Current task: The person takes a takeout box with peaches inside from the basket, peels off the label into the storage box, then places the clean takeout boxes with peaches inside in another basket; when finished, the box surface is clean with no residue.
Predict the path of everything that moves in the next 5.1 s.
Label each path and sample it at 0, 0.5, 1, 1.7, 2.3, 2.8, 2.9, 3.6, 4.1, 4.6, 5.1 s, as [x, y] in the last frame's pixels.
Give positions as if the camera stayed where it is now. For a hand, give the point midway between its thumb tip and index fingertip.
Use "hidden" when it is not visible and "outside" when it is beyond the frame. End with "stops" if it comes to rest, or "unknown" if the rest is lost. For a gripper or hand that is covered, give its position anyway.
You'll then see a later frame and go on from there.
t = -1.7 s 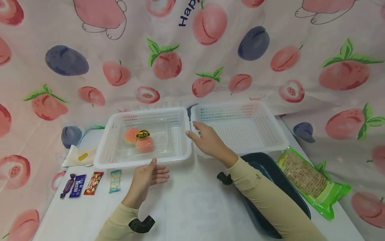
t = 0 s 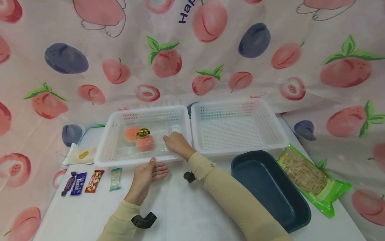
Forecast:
clear plastic takeout box with peaches: [144, 137] [144, 136] [144, 136] [145, 131] [159, 121] [169, 123] [171, 125] [184, 139] [189, 154] [193, 170] [197, 181]
black and yellow label sticker: [143, 133] [143, 132] [143, 132] [143, 127] [159, 116] [170, 118] [172, 119] [184, 134] [189, 148] [193, 164] [199, 175]
right hand: [168, 139] [169, 139] [168, 139] [170, 133] [187, 125] [201, 127] [203, 129] [218, 145] [225, 159] [230, 173] [234, 186]

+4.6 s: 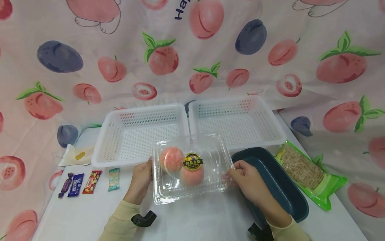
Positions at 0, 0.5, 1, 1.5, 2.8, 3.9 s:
clear plastic takeout box with peaches: [192, 168] [196, 180] [195, 186] stops
black and yellow label sticker: [192, 162] [198, 173] [196, 180] stops
left hand: [158, 162] [157, 160] [159, 159] [159, 160] [160, 163] [169, 172]
right hand: [229, 170] [233, 183] [231, 191] [229, 190] [233, 175] [198, 167]

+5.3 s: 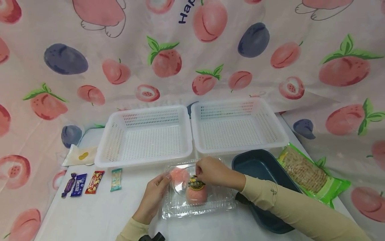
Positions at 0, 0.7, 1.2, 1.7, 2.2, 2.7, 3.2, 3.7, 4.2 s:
black and yellow label sticker: [196, 183] [201, 169] [234, 160] [247, 165] [251, 176] [253, 181] stops
right hand: [201, 177] [206, 165] [237, 156] [251, 160] [255, 171] [254, 176] [250, 176] [246, 173] [251, 135]

